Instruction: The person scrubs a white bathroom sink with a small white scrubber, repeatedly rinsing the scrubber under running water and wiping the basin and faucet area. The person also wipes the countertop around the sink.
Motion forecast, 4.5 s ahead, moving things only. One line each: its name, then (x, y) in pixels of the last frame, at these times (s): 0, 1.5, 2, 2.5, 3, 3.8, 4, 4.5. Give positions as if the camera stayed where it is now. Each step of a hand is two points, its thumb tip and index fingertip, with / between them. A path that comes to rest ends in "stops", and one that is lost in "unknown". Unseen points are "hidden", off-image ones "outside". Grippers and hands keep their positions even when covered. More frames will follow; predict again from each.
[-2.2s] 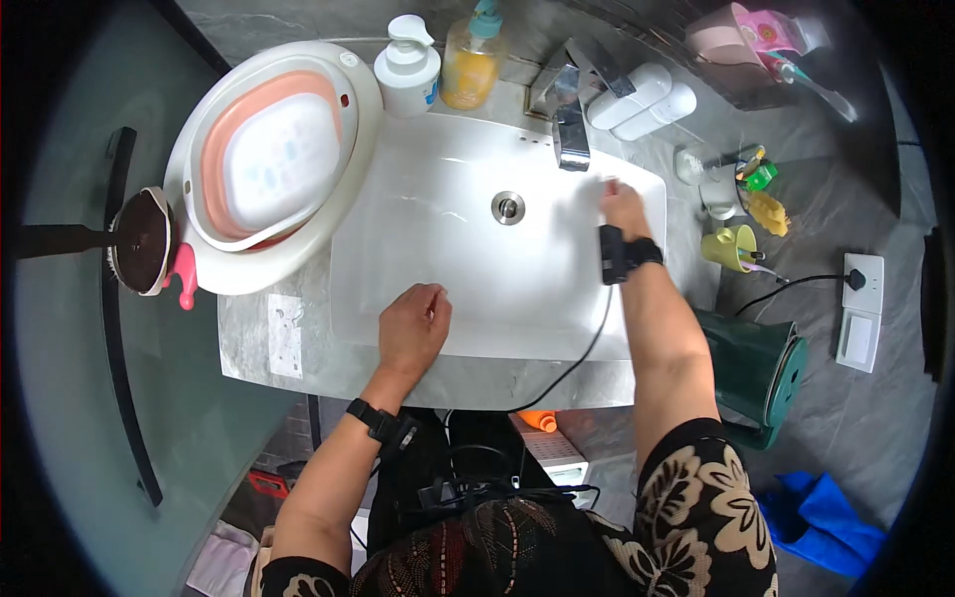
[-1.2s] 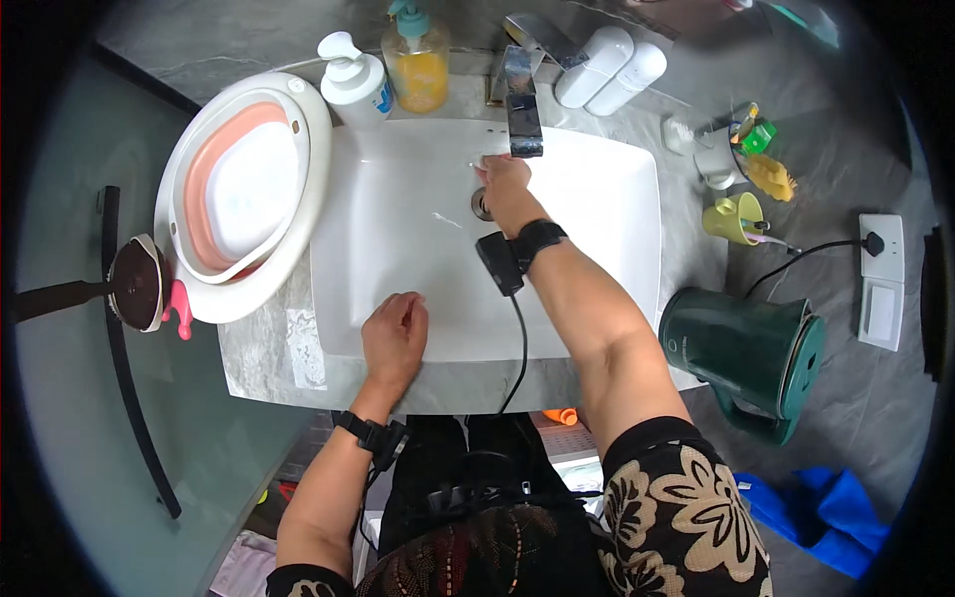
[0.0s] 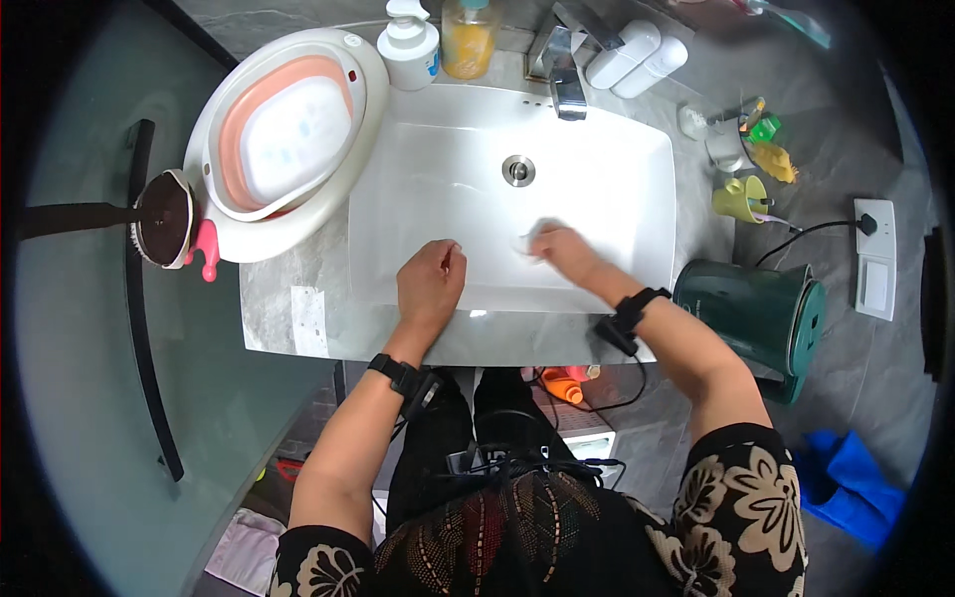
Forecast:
small white scrubbing cloth: (528, 245) (561, 274) (624, 275) (518, 267) (513, 284) (500, 243) (556, 190) (430, 143)
left hand: (455, 250)/(456, 250) (457, 246)/(457, 249) (407, 250)/(419, 245) (333, 210)/(358, 218) (326, 199)/(351, 193) (240, 238)/(252, 229) (256, 243)/(259, 227) (282, 226)/(297, 216)
right hand: (542, 243)/(541, 247) (564, 281)/(566, 281) (618, 284)/(622, 283) (519, 274)/(523, 275) (521, 286)/(518, 286) (507, 238)/(505, 240) (566, 198)/(562, 192) (430, 146)/(431, 139)

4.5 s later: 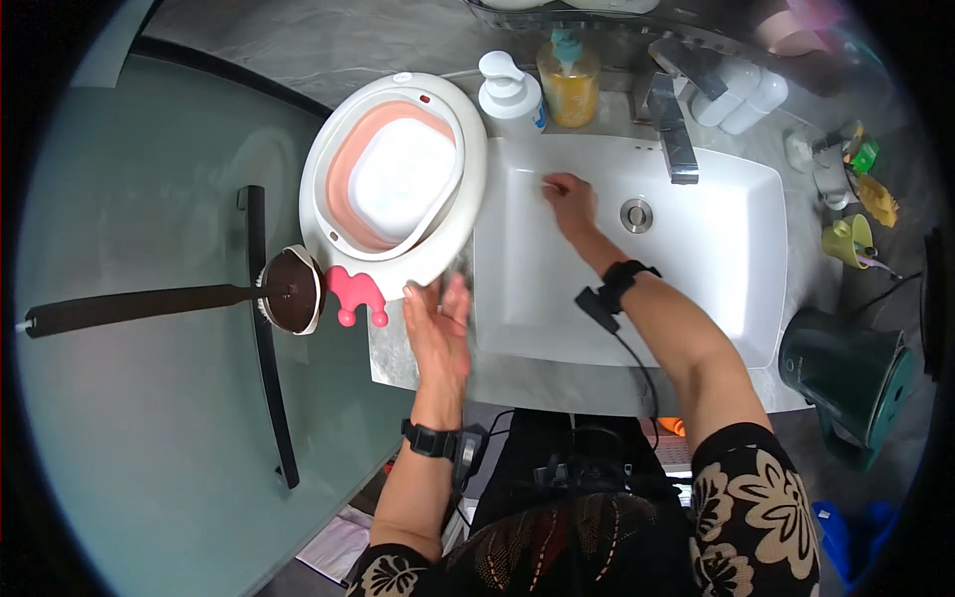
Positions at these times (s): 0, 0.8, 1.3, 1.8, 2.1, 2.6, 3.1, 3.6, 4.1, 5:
small white scrubbing cloth: (546, 184) (519, 172) (691, 187) (580, 170) (700, 190) (492, 160) (508, 174) (508, 230) (547, 324) (532, 323)
left hand: (408, 284)/(422, 270) (495, 258)/(490, 269) (484, 265)/(483, 271) (492, 264)/(491, 269) (493, 268)/(494, 269) (487, 271)/(487, 273) (490, 269)/(490, 276) (481, 265)/(488, 275) (483, 262)/(486, 269) (484, 258)/(490, 266)
right hand: (547, 188)/(547, 180) (522, 167)/(527, 168) (693, 181)/(697, 181) (583, 185)/(580, 181) (673, 197)/(680, 192) (497, 163)/(499, 165) (508, 181)/(510, 182) (513, 237)/(517, 239) (553, 323)/(558, 322) (538, 330)/(541, 330)

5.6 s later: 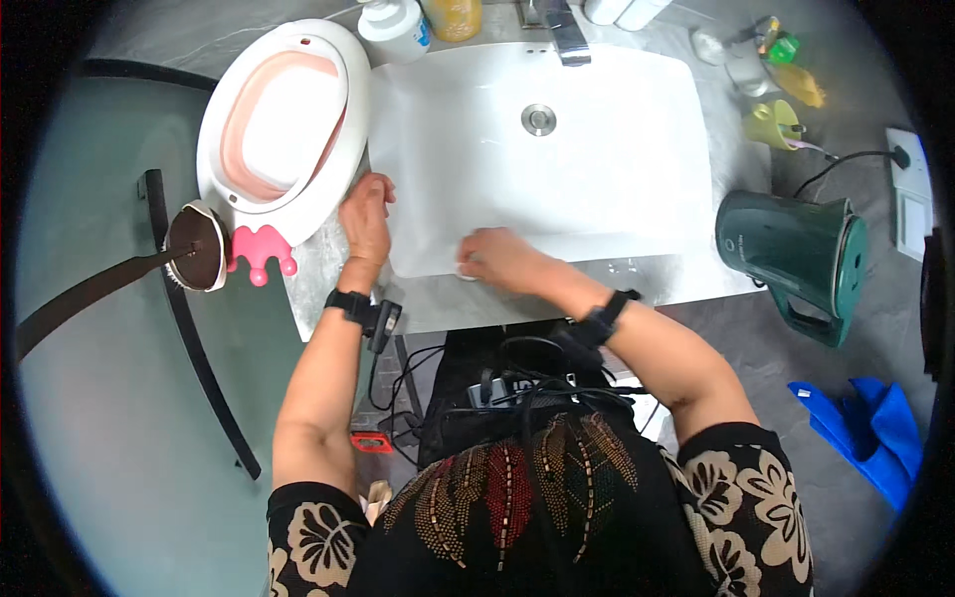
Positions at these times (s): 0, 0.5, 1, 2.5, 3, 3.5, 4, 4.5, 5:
small white scrubbing cloth: (464, 269) (647, 237) (420, 255) (418, 124) (426, 111) (645, 120) (586, 112) (612, 8) (559, 109)
left hand: (375, 182)/(392, 191) (348, 263)/(369, 249) (365, 270)/(373, 251) (385, 189)/(396, 197) (379, 198)/(389, 209) (379, 202)/(387, 210) (381, 210)/(386, 213) (384, 200)/(390, 205) (386, 197)/(393, 201)
right hand: (465, 268)/(471, 263) (645, 237)/(649, 236) (416, 250)/(421, 246) (424, 134)/(424, 132) (440, 124)/(433, 117) (643, 133)/(641, 120) (599, 119)/(592, 113) (636, 3)/outside (561, 81)/(550, 93)

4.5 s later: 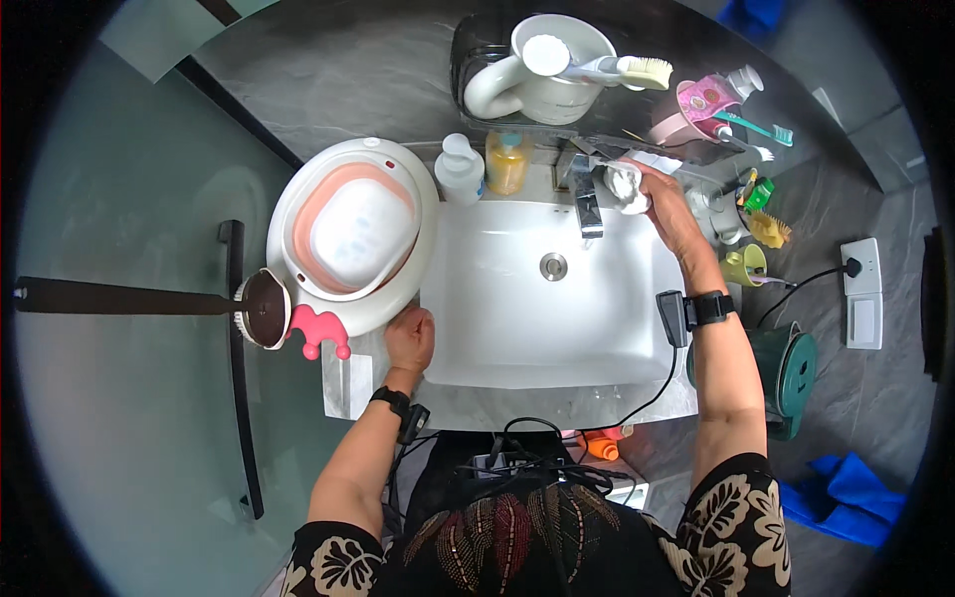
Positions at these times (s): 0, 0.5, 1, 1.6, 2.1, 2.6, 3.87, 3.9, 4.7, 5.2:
small white scrubbing cloth: (624, 185) (572, 262) (569, 273) (551, 263) (588, 265) (557, 273) (562, 281) (568, 280) (543, 260) (644, 237)
left hand: (424, 315)/(427, 320) (426, 314)/(430, 318) (427, 304)/(432, 313) (532, 248)/(551, 246) (563, 284)/(572, 283) (515, 292)/(523, 293) (564, 273)/(563, 273) (568, 274)/(565, 274) (476, 320)/(471, 308) (461, 323)/(456, 319)
right hand: (642, 183)/(620, 170) (576, 238)/(566, 247) (571, 236)/(570, 251) (553, 275)/(543, 255) (585, 272)/(580, 261) (554, 273)/(560, 279) (559, 261)/(563, 266) (568, 259)/(572, 264) (545, 273)/(548, 249) (649, 251)/(647, 247)

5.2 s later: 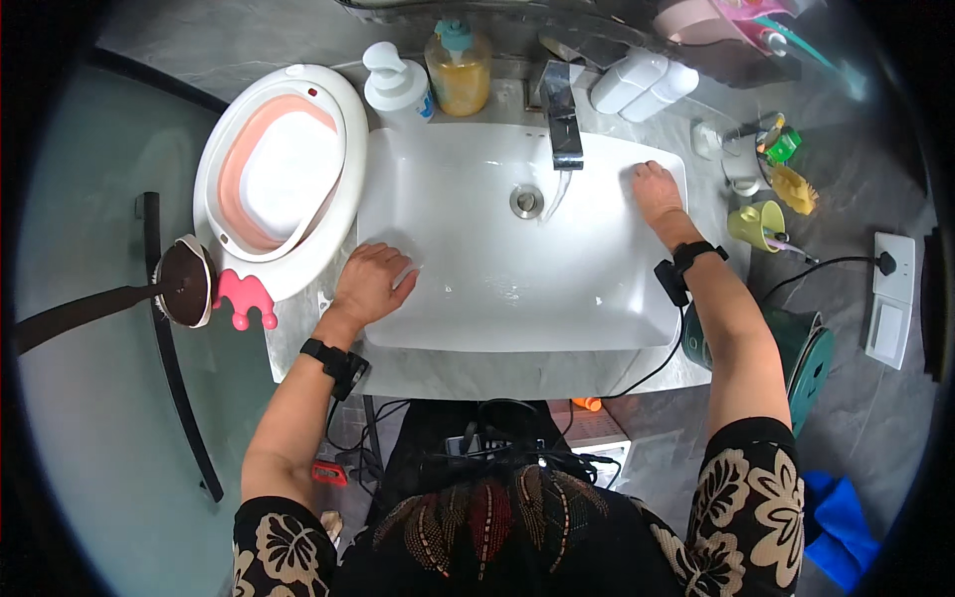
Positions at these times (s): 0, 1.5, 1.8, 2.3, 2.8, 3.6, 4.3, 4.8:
small white scrubbing cloth: (639, 173) (465, 322) (593, 293) (513, 173) (497, 162) (443, 241) (399, 294) (549, 320)
left hand: (410, 273)/(405, 268) (408, 267)/(402, 269) (419, 272)/(414, 270) (403, 282)/(404, 266) (406, 285)/(410, 265) (386, 290)/(392, 273) (390, 278)/(388, 232) (402, 313)/(404, 280)
right hand: (643, 189)/(641, 184) (469, 335)/(477, 335) (597, 296)/(597, 295) (490, 180)/(522, 166) (489, 159)/(499, 155) (446, 259)/(445, 252) (387, 314)/(389, 299) (550, 335)/(551, 333)

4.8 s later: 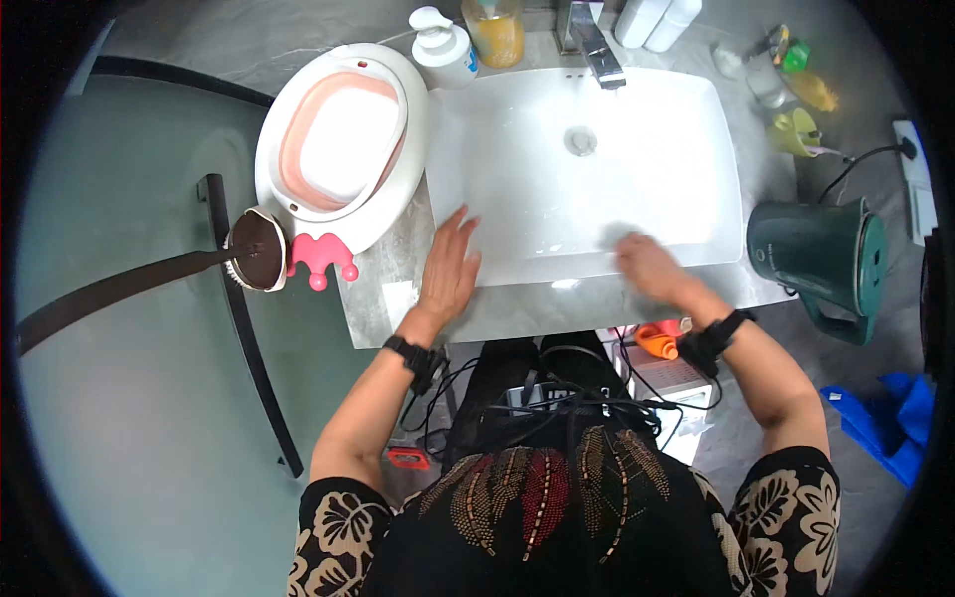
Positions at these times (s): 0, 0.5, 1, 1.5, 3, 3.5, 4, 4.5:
small white scrubbing cloth: (621, 251) (555, 202) (584, 145) (561, 197) (552, 96) (463, 121) (505, 123) (533, 120)
left hand: (480, 253)/(478, 221) (510, 232)/(505, 220) (490, 249)/(480, 242) (486, 251)/(478, 245) stops
right hand: (624, 265)/(625, 265) (557, 219)/(556, 212) (585, 156)/(589, 149) (568, 218)/(548, 185) (536, 85)/(539, 85) (447, 124)/(452, 120) (508, 130)/(507, 122) (531, 129)/(525, 124)

